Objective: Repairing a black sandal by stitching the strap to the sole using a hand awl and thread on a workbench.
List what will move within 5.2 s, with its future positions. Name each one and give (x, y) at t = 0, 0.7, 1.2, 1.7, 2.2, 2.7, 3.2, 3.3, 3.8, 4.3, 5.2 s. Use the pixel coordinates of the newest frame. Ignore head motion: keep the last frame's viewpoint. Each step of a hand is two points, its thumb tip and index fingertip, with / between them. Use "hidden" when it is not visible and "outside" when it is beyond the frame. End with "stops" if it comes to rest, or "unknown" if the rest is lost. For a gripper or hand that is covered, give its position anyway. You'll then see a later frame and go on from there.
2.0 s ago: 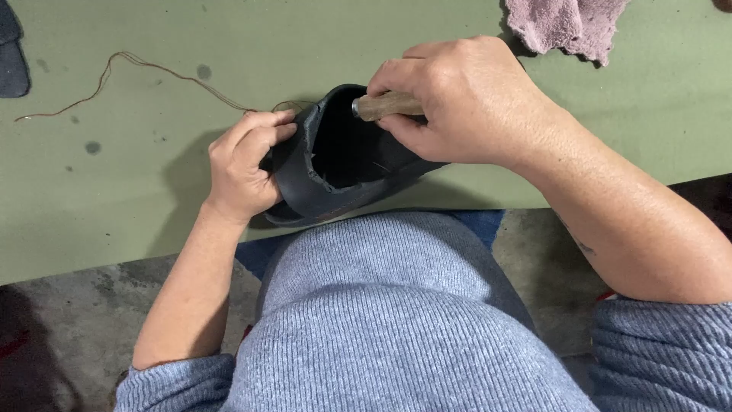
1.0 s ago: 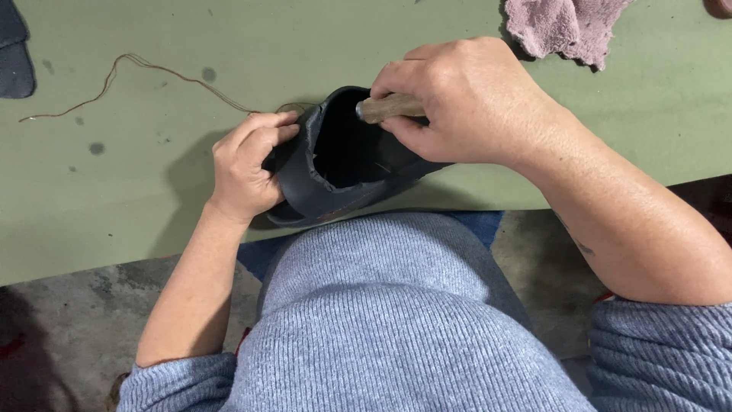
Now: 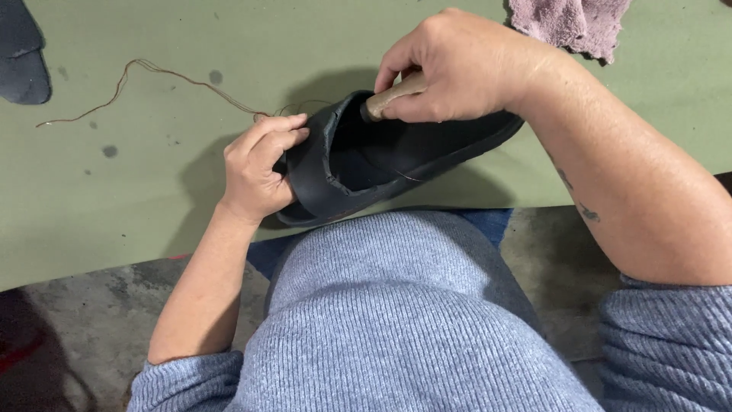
black slide sandal: (383, 151) (380, 158) (394, 126) (395, 121) (392, 162) (390, 159) (389, 163) (389, 163) (392, 163) (398, 175) (365, 152)
wooden-handled awl: (387, 100) (412, 144) (427, 140) (444, 142) (448, 173) (413, 180) (416, 189) (415, 192) (413, 192) (505, 136) (490, 79)
brown thread: (210, 88) (217, 90) (244, 94) (242, 93) (234, 96) (236, 99) (235, 101) (236, 102) (238, 101) (235, 97) (213, 91)
left hand: (307, 143)/(304, 134) (309, 148)/(309, 143) (310, 189)/(288, 191) (310, 180)/(329, 159) (314, 180)/(327, 167) (307, 176)/(318, 167) (315, 184)/(331, 169) (314, 184)/(331, 170) (314, 185)/(334, 175) (310, 191)/(337, 191) (310, 185)/(320, 179)
right hand: (392, 110)/(386, 101) (408, 161)/(406, 150) (435, 149)/(424, 135) (446, 152)/(442, 132) (454, 181)/(456, 157) (418, 185)/(419, 165) (422, 201)/(420, 177) (418, 203)/(416, 180) (418, 203)/(412, 182) (511, 153)/(516, 120) (356, 168)/(368, 163)

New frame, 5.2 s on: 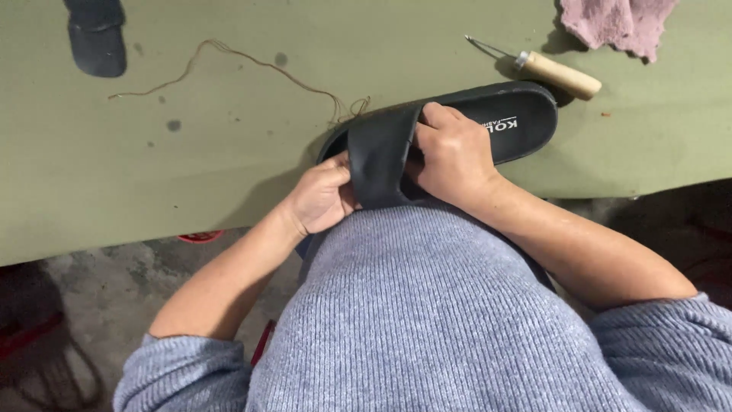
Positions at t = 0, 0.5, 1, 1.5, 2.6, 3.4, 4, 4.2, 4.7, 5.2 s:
black slide sandal: (417, 137) (418, 149) (415, 139) (418, 119) (412, 143) (414, 138) stops
brown thread: (284, 72) (286, 71) (279, 69) (284, 69) (275, 64) (275, 61) (269, 55) stops
left hand: (360, 167)/(371, 162) (344, 164)/(353, 167) (338, 158)/(334, 162) (324, 156)/(319, 164) (334, 147)/(324, 166) (328, 155)/(319, 160) (340, 156)/(358, 155) (340, 158)/(351, 159) (341, 156)/(340, 164) (342, 149)/(344, 156)
right hand: (408, 152)/(422, 146) (409, 169)/(407, 167) (406, 168)/(404, 173) (391, 153)/(399, 141) (397, 145)/(388, 143) (402, 149)/(405, 158) (408, 163)/(403, 168) (405, 158)/(402, 161) (398, 151)/(397, 144) (407, 164)/(412, 151)

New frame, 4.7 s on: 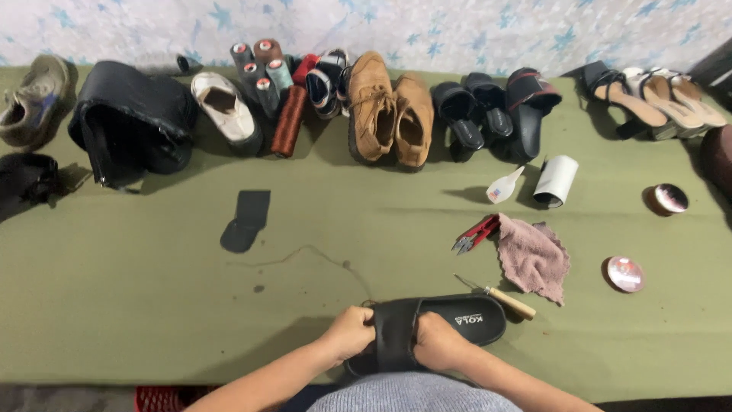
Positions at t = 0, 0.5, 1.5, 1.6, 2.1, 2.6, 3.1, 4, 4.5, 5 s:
black slide sandal: (419, 327) (421, 325) (417, 319) (417, 319) (417, 319) (417, 319) (417, 319) (410, 309) (438, 292) (379, 253)
brown thread: (336, 262) (329, 260) (321, 260) (324, 260) (324, 256) (315, 245) (333, 243) (330, 259) stops
left hand: (369, 332)/(370, 336) (371, 327)/(372, 331) (359, 303)/(356, 304) (375, 296)/(368, 308) (374, 283)/(377, 289) (345, 252)/(342, 259) (326, 254)/(323, 247) (355, 296)/(363, 291) (338, 290)/(332, 291) (315, 274)/(314, 274)
right hand: (410, 336)/(409, 332) (416, 347)/(420, 338) (378, 383)/(380, 396) (381, 383)/(381, 397) (382, 372)/(387, 389) (364, 374)/(375, 378) (394, 365)/(398, 385) (495, 293)/(495, 283) (488, 316)/(496, 307) (488, 304)/(491, 288)

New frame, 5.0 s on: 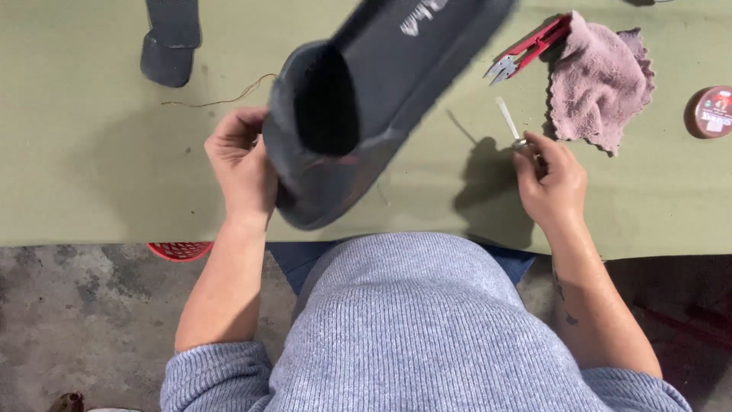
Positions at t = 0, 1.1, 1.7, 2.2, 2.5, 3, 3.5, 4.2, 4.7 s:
black slide sandal: (377, 86) (387, 93) (387, 93) (387, 93) (385, 94) (416, 118) (420, 121) (414, 111) (426, 98)
wooden-handled awl: (528, 151) (419, 189) (421, 196) (436, 172) (429, 127) (536, 49) (548, 55) (538, 50) (551, 121)
brown thread: (257, 82) (257, 82) (257, 82) (257, 82) (257, 82) (257, 82) (315, 102) (318, 89) (318, 89)
left hand: (281, 118)/(277, 120) (338, 149)/(339, 127) (354, 161)/(343, 143) (351, 158)/(321, 125) (351, 154)/(344, 120) (318, 140)/(340, 127) (329, 138)/(328, 123) (328, 121)/(346, 104) (362, 115)/(362, 78)
right hand: (519, 154)/(530, 133) (398, 196)/(408, 185) (419, 206)/(421, 179) (413, 171)/(427, 161) (414, 140)/(423, 107) (468, 69)/(490, 53) (473, 74)/(502, 74) (471, 67)/(500, 65) (556, 124)/(551, 100)

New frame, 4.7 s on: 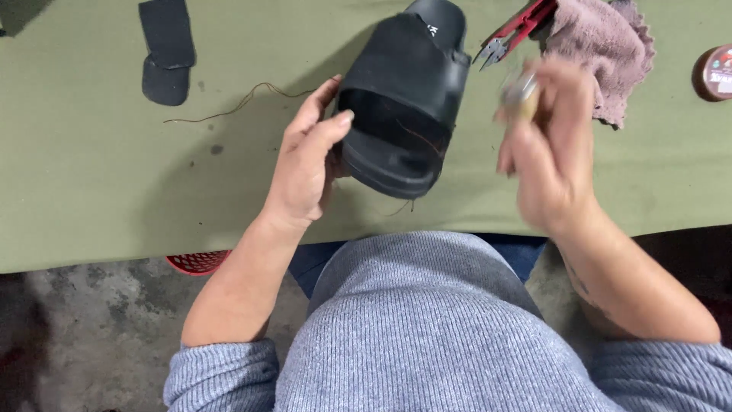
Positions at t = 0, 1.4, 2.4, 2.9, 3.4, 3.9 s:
black slide sandal: (406, 92) (421, 97) (428, 114) (416, 114) (415, 106) (405, 116)
wooden-handled awl: (520, 97) (437, 140) (463, 189) (455, 191) (477, 192) (445, 187)
brown thread: (286, 95) (286, 95) (286, 95) (287, 85) (277, 73) (282, 93)
left hand: (344, 114)/(343, 80) (366, 130)/(368, 89) (401, 198)/(379, 143) (379, 178)/(378, 132) (387, 180)/(384, 133) (390, 213)/(350, 166)
right hand: (529, 101)/(522, 78) (461, 155)/(445, 130) (463, 190)/(479, 180) (445, 195)/(474, 184) (462, 197)/(493, 190) (439, 195)/(463, 192)

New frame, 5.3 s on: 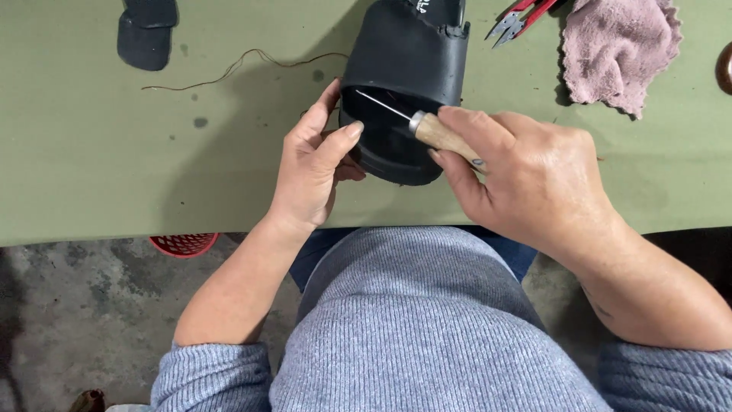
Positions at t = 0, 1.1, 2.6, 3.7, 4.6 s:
black slide sandal: (406, 69) (397, 67) (407, 87) (397, 69) (389, 64)
wooden-handled awl: (435, 132) (408, 120) (412, 153) (435, 127) (403, 115)
left hand: (357, 126)/(343, 81) (345, 124)/(337, 78) (350, 150)/(345, 113) (356, 115)/(333, 71) (340, 110)/(333, 67)
right hand: (444, 144)/(449, 113) (422, 133)/(421, 102) (416, 174)/(413, 150) (431, 146)/(448, 112) (409, 130)/(417, 101)

